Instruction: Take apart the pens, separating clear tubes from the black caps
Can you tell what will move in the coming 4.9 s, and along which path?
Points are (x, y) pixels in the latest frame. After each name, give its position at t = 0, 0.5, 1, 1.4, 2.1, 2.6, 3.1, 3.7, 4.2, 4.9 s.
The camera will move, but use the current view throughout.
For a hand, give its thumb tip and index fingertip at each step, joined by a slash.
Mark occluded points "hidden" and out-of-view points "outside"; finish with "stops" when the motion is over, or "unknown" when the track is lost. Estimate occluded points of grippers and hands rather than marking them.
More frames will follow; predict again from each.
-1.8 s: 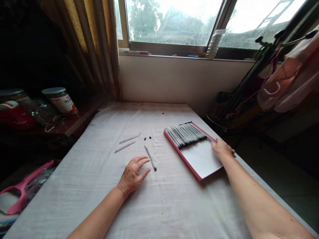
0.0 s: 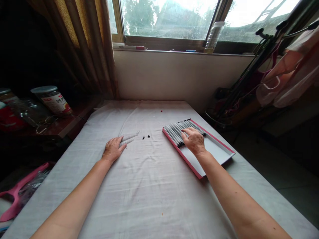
red-edged box lid: (199, 147) (199, 147) (199, 147) (199, 147) (194, 148) (183, 139) (179, 136) (173, 136) (180, 140) (173, 127)
bunch of pens: (179, 131) (179, 131) (179, 131) (179, 131) (179, 131) (172, 125) (155, 130) (146, 136) (149, 137) (149, 139)
clear pen tube: (126, 143) (137, 166) stops
clear pen tube with tip: (130, 137) (140, 157) (140, 157) (140, 157) (140, 157) (140, 157) hidden hidden hidden hidden
black pen cap: (149, 136) (144, 136) (142, 139) (141, 143) (141, 143) (141, 143) hidden hidden hidden hidden
left hand: (125, 144)/(124, 137) (127, 153)/(129, 151) (124, 150)/(127, 149) (125, 151)/(128, 150) (127, 151)/(129, 150) (134, 147)/(131, 139) (136, 144)/(129, 137) stops
right hand: (182, 133)/(180, 131) (141, 138)/(141, 134) (136, 136)/(136, 131) (175, 127)/(173, 125) (205, 133)/(205, 135) (195, 118)/(193, 116) (184, 111)/(182, 110) (174, 109)/(175, 109) (187, 115)/(183, 112) (174, 102)/(169, 97)

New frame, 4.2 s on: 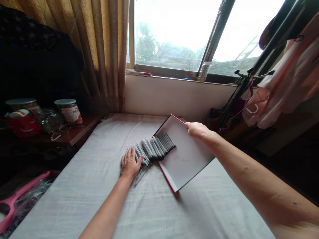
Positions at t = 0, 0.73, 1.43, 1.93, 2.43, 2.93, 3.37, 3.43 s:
red-edged box lid: (182, 152) (178, 139) (200, 140) (201, 151) (188, 154) (195, 150) stops
bunch of pens: (154, 149) (153, 150) (153, 150) (153, 150) (153, 150) (150, 150) (146, 150) (145, 149)
left hand: (140, 156)/(135, 148) (142, 156)/(135, 148) (141, 157)/(136, 149) (142, 157)/(136, 148) (143, 157)/(136, 148) (145, 165)/(141, 152) (144, 182)/(142, 163) (145, 186)/(144, 164)
right hand: (187, 130)/(184, 127) (177, 119)/(173, 114) (206, 122)/(203, 119) (209, 138)/(208, 136) (189, 140)/(190, 136) (163, 154)/(163, 149) (145, 154)/(147, 148) (145, 153)/(146, 146)

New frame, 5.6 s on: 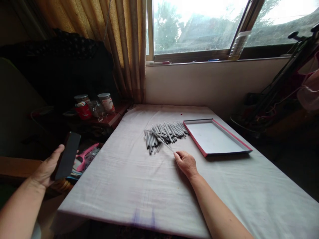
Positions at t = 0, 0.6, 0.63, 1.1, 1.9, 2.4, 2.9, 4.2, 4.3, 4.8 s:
smartphone: (68, 155) (72, 153) (69, 155) (62, 161) (54, 171) hidden hidden hidden hidden hidden
left hand: (67, 144)/(79, 148) (73, 142)/(81, 147) (73, 143)/(77, 148) (68, 161)/(55, 161) (132, 154)/(132, 145) (161, 153)/(161, 153) (161, 152)/(161, 151) (161, 150)/(159, 150) stops
right hand: (175, 153)/(174, 156) (175, 153)/(174, 156) (175, 153)/(174, 156) (175, 153)/(174, 155) (174, 151)/(172, 159) (174, 147)/(174, 155) (174, 146)/(171, 146) (175, 144)/(172, 144) stops

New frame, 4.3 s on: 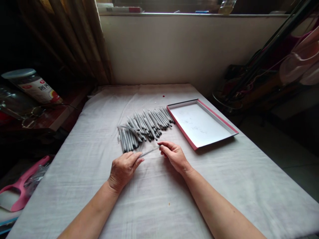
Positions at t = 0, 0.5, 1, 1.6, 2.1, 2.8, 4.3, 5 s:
clear pen barrel: (150, 151) (150, 151) (150, 152) (142, 154) (142, 157) (126, 155) (141, 161) (148, 161)
black pen cap: (159, 147) (160, 147) (161, 148) (159, 148) (153, 156) stops
thin ink refill: hidden hidden hidden hidden (154, 152) (162, 145) (156, 148) (156, 148)
left hand: (143, 159)/(141, 153) (141, 158)/(140, 154) (141, 159)/(140, 153) (132, 163)/(133, 160) (130, 164)/(133, 161) (120, 160)/(121, 158) (124, 160)/(123, 168) (133, 167)/(132, 159)
right hand: (160, 146)/(157, 144) (160, 147)/(157, 144) (160, 148)/(157, 145) (159, 151)/(156, 148) (156, 153)/(153, 151) (176, 140)/(175, 142) (159, 151)/(160, 155) (157, 144)/(159, 141)

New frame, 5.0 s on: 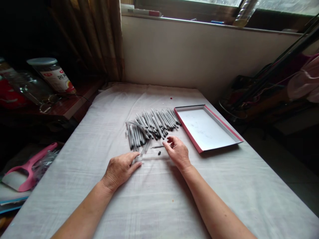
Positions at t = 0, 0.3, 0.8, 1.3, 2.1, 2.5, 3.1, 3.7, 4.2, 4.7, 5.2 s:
clear pen barrel: (159, 129) (160, 132) (147, 147) (150, 154) (150, 153) (149, 153) (148, 154) (148, 151) (148, 151) (150, 153) (136, 151)
left hand: (140, 161)/(139, 154) (139, 160)/(138, 155) (133, 154)/(133, 142) (135, 156)/(136, 154) (136, 158)/(136, 157) (136, 157)/(136, 155) (138, 159)/(139, 153) (134, 155)/(135, 162) (134, 154)/(135, 159) (135, 156)/(136, 159) (125, 153)/(124, 157)
right hand: (164, 142)/(166, 140) (166, 137)/(166, 139) (165, 153)/(163, 157) (164, 153)/(163, 157) (165, 151)/(163, 150) (166, 150)/(163, 149) (166, 150)/(163, 149) (167, 150)/(164, 147) (167, 152)/(163, 148) (168, 150)/(166, 150) (177, 146)/(175, 147)

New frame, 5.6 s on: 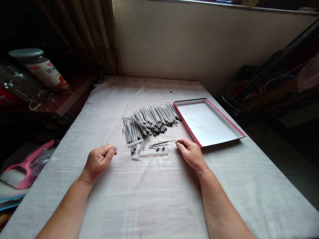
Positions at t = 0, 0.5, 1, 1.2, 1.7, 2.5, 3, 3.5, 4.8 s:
clear pen barrel: (135, 143) (149, 154) (147, 154) (148, 155) (157, 143) (160, 141) hidden hidden hidden
clear pen with black cap: hidden hidden hidden hidden (135, 123) (138, 122) (150, 140) (154, 150) (153, 150)
left hand: (117, 148)/(116, 156) (135, 159)/(136, 156) (137, 160)/(136, 156) (137, 160)/(136, 157) (130, 150)/(130, 150) (132, 124)/(135, 120) (141, 141)/(144, 139) (145, 156)/(148, 153) (140, 155)/(140, 151)
right hand: (177, 143)/(174, 142) (162, 150)/(162, 163) (157, 153)/(164, 163) (159, 154)/(161, 160) (170, 146)/(168, 144) (172, 145)/(168, 145) (173, 144)/(170, 149) (161, 152)/(161, 159) (169, 146)/(166, 148)

